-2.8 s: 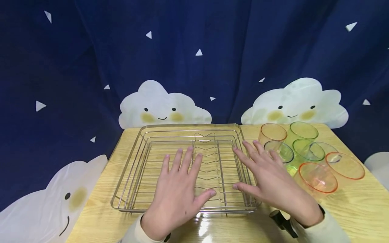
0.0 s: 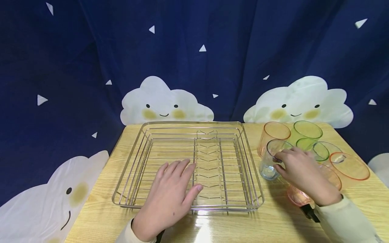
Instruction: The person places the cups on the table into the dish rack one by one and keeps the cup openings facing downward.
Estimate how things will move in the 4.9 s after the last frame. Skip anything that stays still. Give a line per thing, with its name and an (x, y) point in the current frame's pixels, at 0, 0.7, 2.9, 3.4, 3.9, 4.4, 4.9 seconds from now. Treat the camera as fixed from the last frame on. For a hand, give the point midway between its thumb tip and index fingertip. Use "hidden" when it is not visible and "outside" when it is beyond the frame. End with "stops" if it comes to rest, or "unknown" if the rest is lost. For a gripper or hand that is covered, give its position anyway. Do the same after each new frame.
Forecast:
clear blue plastic cup: (274, 159) (276, 160) (235, 160) (230, 165) (226, 165) (225, 165) (222, 166)
left hand: (201, 174) (200, 175) (207, 172) (210, 173) (207, 172) stops
right hand: (276, 164) (278, 164) (263, 170) (255, 175) (251, 175) (251, 174) (247, 174)

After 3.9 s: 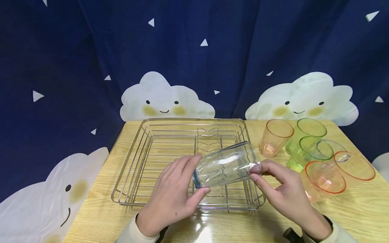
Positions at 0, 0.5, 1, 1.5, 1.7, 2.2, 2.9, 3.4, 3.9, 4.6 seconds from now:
clear blue plastic cup: (227, 166) (226, 166) (223, 166) (211, 163) (202, 158) (176, 138) (165, 129) (162, 133) (159, 134) (158, 136)
left hand: (207, 171) (207, 171) (206, 170) (199, 166) (190, 160) (167, 138) (157, 125) stops

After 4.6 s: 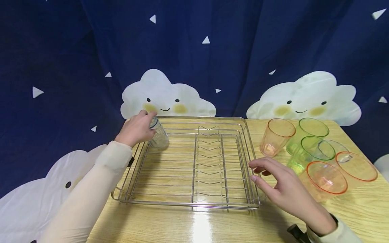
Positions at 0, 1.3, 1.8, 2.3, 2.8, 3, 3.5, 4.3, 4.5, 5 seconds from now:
left hand: (157, 121) (155, 119) (160, 114) (179, 125) (184, 131) (185, 133) (187, 140) (187, 146) (186, 147) (186, 149)
right hand: (251, 171) (251, 174) (252, 173) (259, 171) (271, 160) (277, 157) (295, 152) (312, 165) (314, 169) (311, 185)

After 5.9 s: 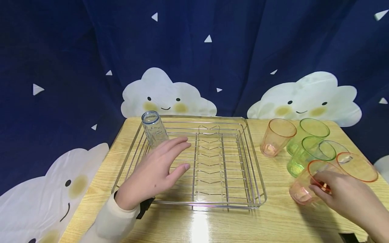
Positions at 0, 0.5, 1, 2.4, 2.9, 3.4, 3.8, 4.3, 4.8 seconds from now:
clear orange plastic cup: (314, 183) (313, 183) (312, 183) (304, 151) (289, 148) (268, 156) (260, 158) (246, 162) (245, 162)
left hand: (192, 154) (198, 176) (196, 174) (192, 170) (194, 168) (199, 168) (200, 169) (203, 169) (208, 168)
right hand: (315, 188) (315, 187) (315, 186) (319, 162) (312, 159) (295, 164) (285, 163) (274, 166) (273, 169)

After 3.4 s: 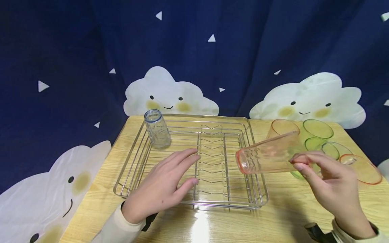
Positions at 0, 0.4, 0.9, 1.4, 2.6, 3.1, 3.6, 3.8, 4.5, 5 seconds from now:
clear orange plastic cup: (272, 155) (264, 157) (250, 162) (248, 162) (239, 166) (234, 165) (225, 165) (225, 167) (205, 157) (183, 143)
left hand: (201, 167) (203, 167) (205, 168) (210, 167) (216, 172) (216, 167) (210, 165) (210, 165) (195, 156) (176, 143)
right hand: (298, 165) (288, 164) (277, 167) (276, 169) unknown

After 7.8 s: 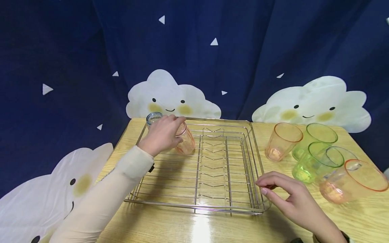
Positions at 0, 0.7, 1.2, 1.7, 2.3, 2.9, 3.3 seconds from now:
left hand: (185, 129) (185, 127) (187, 124) (186, 121) (186, 120) (182, 117) (178, 127)

